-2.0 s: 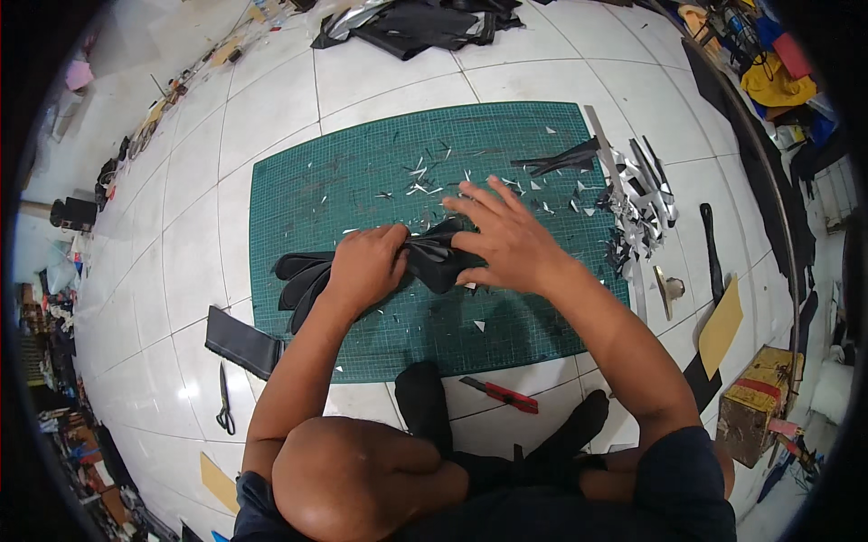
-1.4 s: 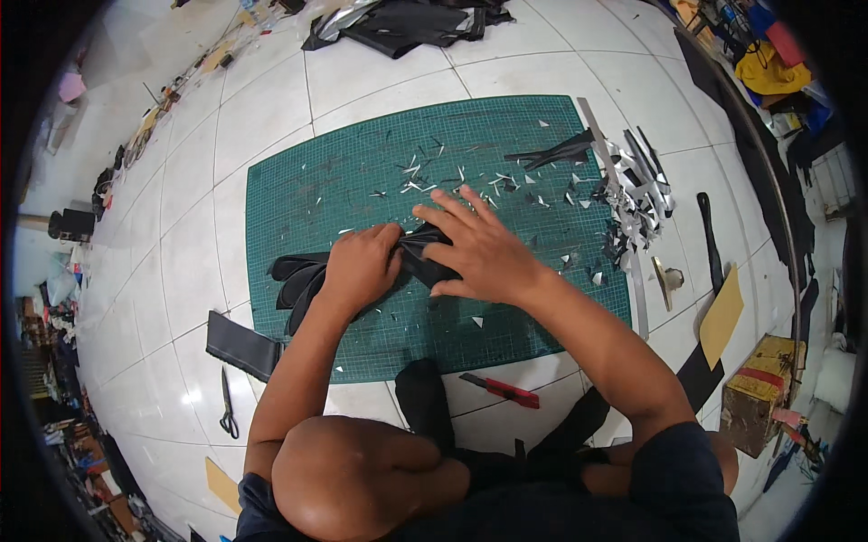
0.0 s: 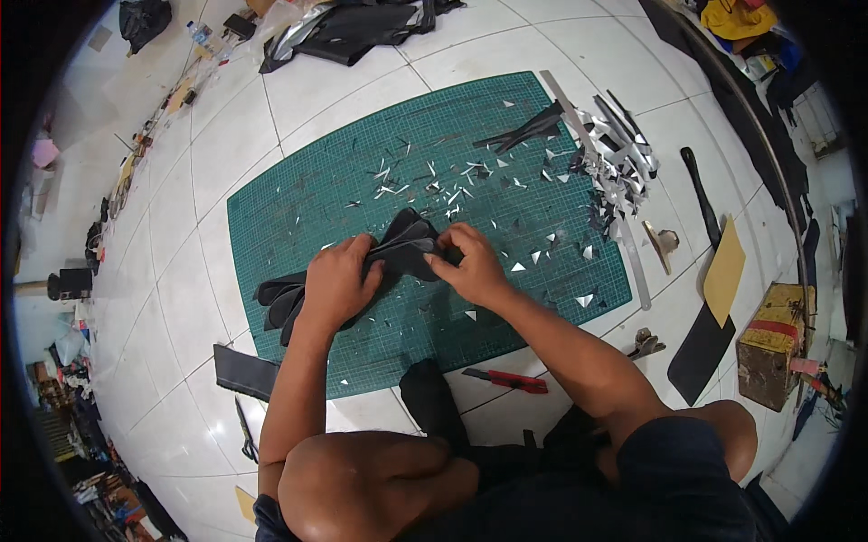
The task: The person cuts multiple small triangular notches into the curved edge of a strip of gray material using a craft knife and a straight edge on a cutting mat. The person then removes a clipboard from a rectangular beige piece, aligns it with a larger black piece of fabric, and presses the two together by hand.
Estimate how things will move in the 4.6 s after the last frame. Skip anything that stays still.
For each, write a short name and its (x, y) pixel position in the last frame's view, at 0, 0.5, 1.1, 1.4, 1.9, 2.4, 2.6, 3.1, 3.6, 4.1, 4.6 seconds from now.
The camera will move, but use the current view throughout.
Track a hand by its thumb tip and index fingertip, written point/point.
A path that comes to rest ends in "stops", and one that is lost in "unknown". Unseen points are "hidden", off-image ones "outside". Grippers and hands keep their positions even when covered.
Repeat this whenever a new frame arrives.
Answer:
folded black fabric stack: (381, 259) (381, 261) (379, 258) (379, 258) (377, 259) (381, 260) (380, 263) (369, 263) (365, 267) (343, 286) (370, 284)
left hand: (377, 261)/(368, 246) (376, 265)/(373, 250) (378, 262)/(367, 252) (377, 261)/(367, 252) (375, 261)/(366, 245) (374, 257)/(366, 247) (374, 255)/(367, 245) (360, 262)/(353, 249) (363, 268)/(353, 254) (292, 316)/(284, 301) (309, 298)/(304, 289)
right hand: (430, 257)/(440, 243) (417, 258)/(414, 223) (418, 255)/(425, 227) (423, 268)/(421, 218) (439, 231)/(422, 214) (436, 252)/(426, 221) (419, 288)/(420, 218) (407, 263)/(411, 212) (407, 256)/(408, 233) (410, 246)/(415, 232) (401, 236)/(409, 219)

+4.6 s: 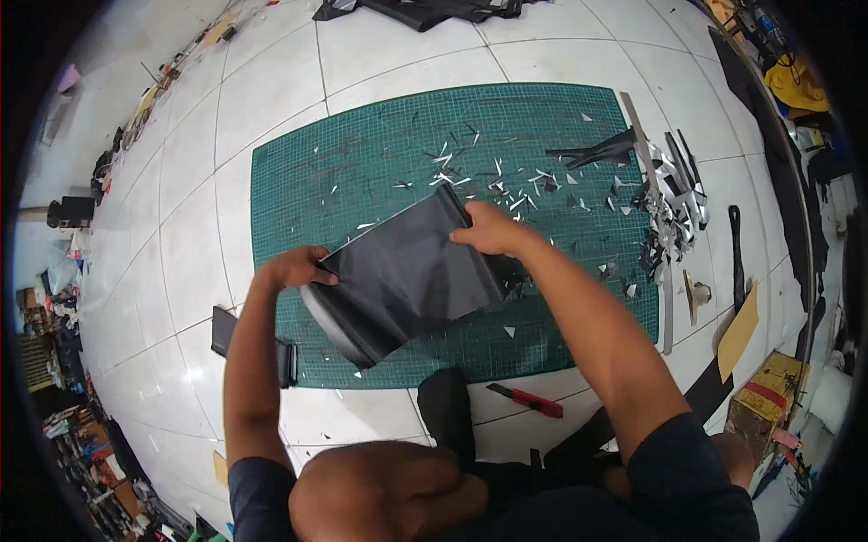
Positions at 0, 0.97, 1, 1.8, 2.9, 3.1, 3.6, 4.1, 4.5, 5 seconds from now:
folded black fabric stack: (403, 276) (398, 279) (399, 279) (371, 265) (401, 247) (411, 245) stops
left hand: (331, 279)/(326, 266) (345, 274)/(333, 255) (344, 273)/(333, 255) (305, 301)/(295, 292) (412, 249)/(396, 189) (410, 248)/(399, 231) (413, 242)/(401, 230) (411, 239)/(397, 229) (410, 238)/(397, 232) (410, 246)/(400, 232)
right hand: (448, 231)/(456, 213) (449, 228)/(463, 195) (448, 226)/(464, 195) (451, 241)/(457, 217) (454, 242)/(458, 224) (447, 256)/(453, 213) (471, 268)/(454, 213) (461, 279)/(454, 218) (443, 264)/(461, 193) (451, 243)/(458, 216)

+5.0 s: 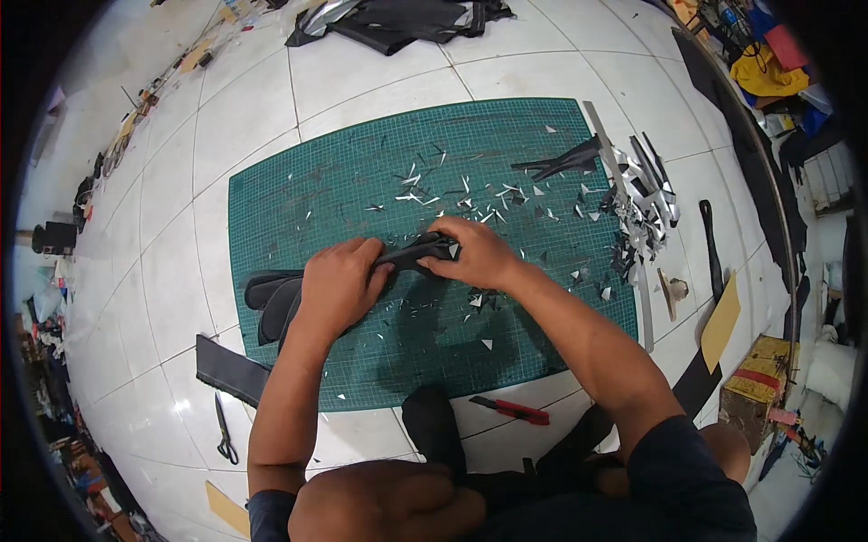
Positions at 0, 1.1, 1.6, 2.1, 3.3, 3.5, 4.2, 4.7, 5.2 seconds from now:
folded black fabric stack: (387, 263) (389, 260) (388, 258) (385, 262) (379, 288) (391, 286) (376, 291) stops
left hand: (384, 265)/(374, 252) (384, 259)/(376, 249) (384, 261)/(373, 251) (382, 264)/(375, 255) (315, 281)/(303, 282) (331, 277)/(321, 278) (330, 280)/(320, 281) (353, 291)/(334, 263) (381, 311)/(352, 278)
right hand: (424, 260)/(429, 233) (433, 282)/(422, 233) (428, 277)/(424, 235) (432, 266)/(433, 237) (427, 238)/(433, 234) (437, 238)/(447, 225) (386, 298)/(375, 259) (389, 302)/(379, 262) unknown

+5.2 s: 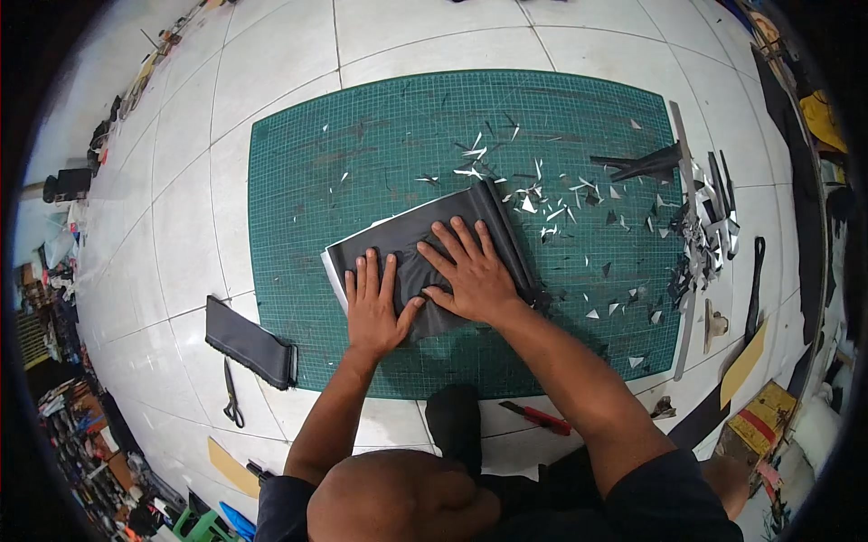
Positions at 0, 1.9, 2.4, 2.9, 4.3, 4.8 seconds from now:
folded black fabric stack: (418, 266) (437, 255) (434, 256) hidden (339, 253) (366, 336)
beige rounded rectangular template: (743, 364) (755, 368) (803, 336) (393, 285) (423, 277) (425, 274)
left hand: (420, 294)/(391, 253) (408, 292)/(381, 246) (418, 298)/(387, 246) (398, 299)/(392, 269) (407, 295)/(399, 266) (348, 269)/(342, 251)

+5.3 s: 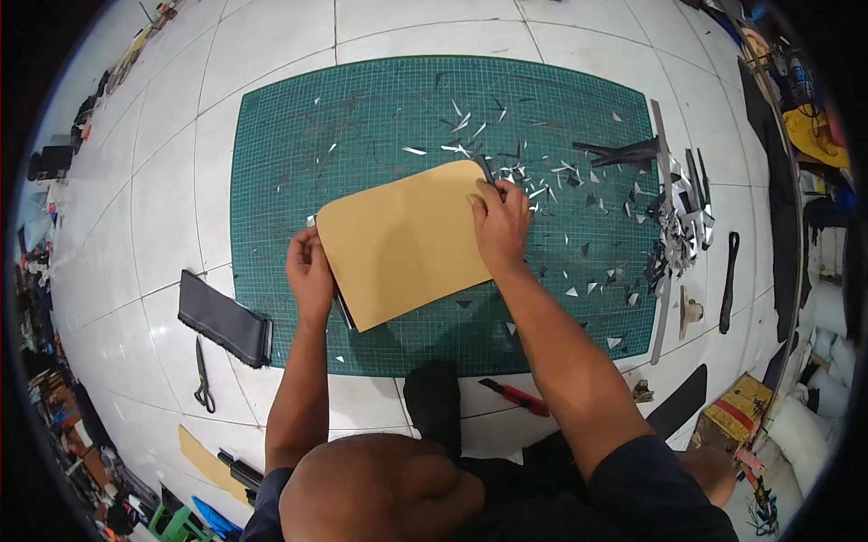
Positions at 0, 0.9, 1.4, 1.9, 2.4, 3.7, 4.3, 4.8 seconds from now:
folded black fabric stack: (343, 308) (319, 227) (316, 228) (317, 226) (316, 225) (313, 236) (315, 234) (400, 189)
beige rounded rectangular template: (406, 243) (407, 244) (405, 242) (407, 242) (407, 240) (409, 242) (413, 243) (407, 204)
left hand: (321, 233)/(319, 224) (345, 256)/(323, 239) (343, 256)/(320, 241) (346, 254)/(316, 240) (345, 254)/(317, 243) (340, 249)/(319, 247) (342, 247)/(327, 239) (317, 236)/(301, 219)
right hand: (473, 197)/(482, 177) (470, 196)/(478, 178) (470, 198)/(478, 178) (474, 195)/(479, 178) (472, 197)/(480, 178) (463, 196)/(500, 170) (471, 197)/(490, 182) (498, 210)/(505, 192)

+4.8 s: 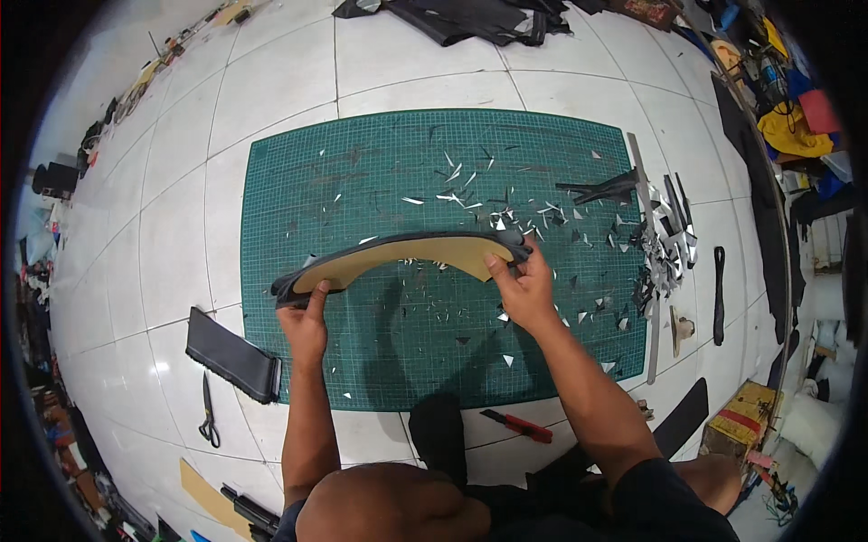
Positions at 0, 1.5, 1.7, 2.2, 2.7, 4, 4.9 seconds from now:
folded black fabric stack: (400, 237) (404, 244) (405, 239) (383, 228) (314, 274) stops
beige rounded rectangular template: (407, 251) (410, 257) (412, 253) (388, 256) (403, 286) stops
left hand: (325, 281)/(310, 265) (336, 280)/(326, 267) (335, 277)/(326, 266) (308, 286)/(295, 275) (338, 292)/(334, 287) (332, 295)/(314, 290) (331, 293)/(304, 288)
right hand: (488, 252)/(494, 235) (495, 249)/(503, 232) (497, 246)/(503, 231) (473, 239)/(487, 223) (456, 243)/(474, 226) (462, 261)/(474, 255) (464, 260)/(477, 252)

